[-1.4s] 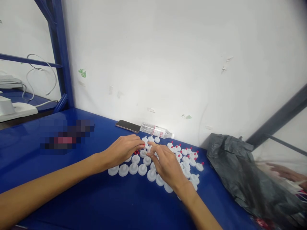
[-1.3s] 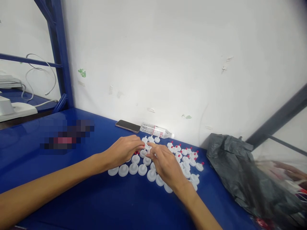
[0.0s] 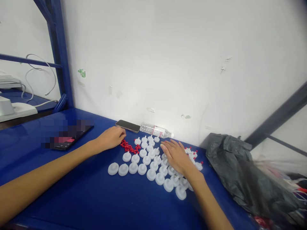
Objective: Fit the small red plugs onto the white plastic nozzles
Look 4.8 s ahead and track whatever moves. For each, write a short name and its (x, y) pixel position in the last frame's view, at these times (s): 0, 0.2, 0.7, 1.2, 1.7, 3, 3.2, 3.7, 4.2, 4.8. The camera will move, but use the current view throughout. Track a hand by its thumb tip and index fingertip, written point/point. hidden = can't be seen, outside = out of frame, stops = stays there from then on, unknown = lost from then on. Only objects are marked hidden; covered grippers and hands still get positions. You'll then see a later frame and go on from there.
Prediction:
white plastic nozzle: (156, 139) (156, 139) (155, 139) (154, 139) (147, 143) (154, 134) (163, 137) hidden hidden hidden
small red plug: hidden hidden hidden hidden (141, 139) (152, 130) (163, 133) hidden hidden hidden
left hand: (124, 135)/(124, 139) (124, 137)/(123, 140) (123, 138)/(124, 141) (129, 130)/(131, 132) (142, 138)/(142, 139) (133, 132)/(135, 134) (125, 131)/(125, 134) (122, 139)/(122, 142) (120, 141)/(123, 142) (124, 137)/(126, 137)
right hand: (163, 147)/(161, 143) (161, 142)/(158, 140) (159, 137)/(158, 136) (155, 141)/(150, 137) (146, 146)/(141, 142) (158, 140)/(149, 136) (162, 138)/(159, 138) (160, 144)/(158, 142) (163, 144)/(160, 142) (160, 143)/(156, 143)

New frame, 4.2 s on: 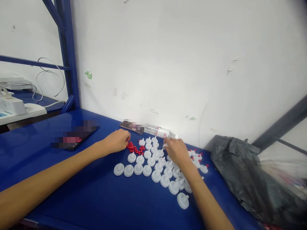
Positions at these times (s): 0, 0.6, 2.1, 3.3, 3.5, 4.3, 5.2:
white plastic nozzle: (165, 146) (163, 144) (148, 143) hidden hidden hidden hidden
left hand: (125, 142)/(127, 143) (129, 138)/(131, 138) (144, 140)/(146, 140) (128, 139)/(129, 141) (129, 138)/(130, 139) (133, 132)/(135, 131) (143, 136)/(144, 137)
right hand: (168, 146)/(164, 144) (165, 145)/(161, 145) (152, 146)/(150, 148) (161, 144)/(157, 143) (160, 144)/(157, 145) (157, 135)/(154, 136) (153, 143)/(145, 141)

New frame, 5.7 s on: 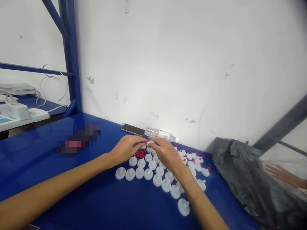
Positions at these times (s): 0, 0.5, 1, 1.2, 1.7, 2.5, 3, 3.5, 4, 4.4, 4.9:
white plastic nozzle: (150, 144) (150, 142) (150, 142) (165, 138) (168, 150) hidden hidden hidden hidden hidden hidden
white plastic nozzle: (149, 144) (149, 144) (149, 144) (149, 144) (149, 144) (150, 143) (154, 142) (150, 146) (148, 144) (146, 144) (161, 137)
small red plug: hidden hidden hidden hidden hidden hidden hidden (145, 144) (144, 142) (151, 138) (159, 134)
left hand: (145, 143)/(148, 143) (144, 139)/(146, 141) (145, 140)/(147, 142) (139, 137)/(144, 137) (130, 143)/(127, 145) (134, 139)/(131, 143) (138, 138)/(140, 139) (144, 143)/(146, 144) (144, 143)/(144, 144) (144, 143)/(139, 151) (136, 138)/(137, 140)
right hand: (157, 146)/(148, 147) (150, 146)/(146, 136) (151, 145)/(146, 137) (163, 140)/(160, 136) (168, 146)/(169, 148) (152, 146)/(148, 143) (152, 144)/(150, 142) (150, 149)/(149, 148) (148, 148)/(147, 150) (150, 147)/(146, 150) (164, 140)/(158, 136)

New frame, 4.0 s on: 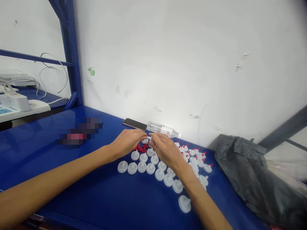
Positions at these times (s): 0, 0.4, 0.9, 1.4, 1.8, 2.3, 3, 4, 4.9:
white plastic nozzle: (150, 139) (149, 139) (164, 133) hidden hidden hidden hidden hidden hidden
small red plug: (147, 137) (154, 133) (162, 129) hidden hidden hidden hidden hidden hidden
small red plug: hidden hidden hidden hidden hidden hidden (149, 141) (148, 137) (160, 138)
left hand: (146, 137)/(146, 139) (146, 137)/(141, 145) (138, 132)/(139, 134) (135, 135)/(134, 139) (128, 138)/(132, 140) (132, 138)/(133, 141) (150, 143)/(151, 144) (146, 137)/(148, 141) (140, 141)/(149, 139)
right hand: (151, 143)/(150, 145) (153, 142)/(149, 144) (167, 135)/(160, 131) (161, 141)/(158, 134) (161, 142)/(160, 142) (161, 139)/(160, 140) (152, 144)/(151, 139) (151, 143)/(147, 137) (157, 141)/(160, 142)

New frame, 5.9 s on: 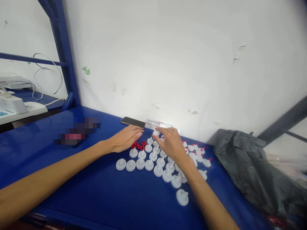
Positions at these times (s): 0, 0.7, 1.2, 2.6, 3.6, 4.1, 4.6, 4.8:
white plastic nozzle: (156, 133) (156, 135) (156, 135) (150, 139) (147, 137) (134, 133) hidden hidden
left hand: (141, 133)/(146, 131) (142, 136)/(142, 141) (134, 132)/(131, 136) (142, 137)/(147, 136) (145, 131)/(143, 137) (134, 130)/(137, 130) (142, 140)/(146, 142) (142, 142)/(143, 144)
right hand: (154, 135)/(155, 129) (153, 137)/(155, 133) (153, 138)/(154, 134) (150, 141)/(147, 135) (147, 140)/(146, 133) (153, 139)/(149, 137) (151, 141)/(148, 141) (153, 138)/(149, 138)

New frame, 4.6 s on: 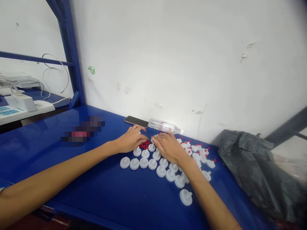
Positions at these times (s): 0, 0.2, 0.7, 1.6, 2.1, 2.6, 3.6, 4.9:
white plastic nozzle: (153, 140) (156, 136) (155, 137) (150, 137) (150, 137) (167, 130) hidden hidden
white plastic nozzle: hidden hidden hidden hidden hidden hidden (170, 144) (161, 140)
left hand: (145, 139)/(149, 141) (145, 141)/(147, 143) (148, 132)/(148, 133) (148, 133)/(148, 139) (146, 136)/(143, 144) (143, 131)/(146, 131) (136, 135)/(138, 138) (152, 142)/(156, 141)
right hand: (154, 140)/(151, 140) (157, 137)/(153, 137) (155, 139)/(151, 136) (161, 141)/(147, 137) (158, 143)/(147, 142) (166, 131)/(163, 129) (169, 143)/(168, 142) (159, 143)/(156, 135)

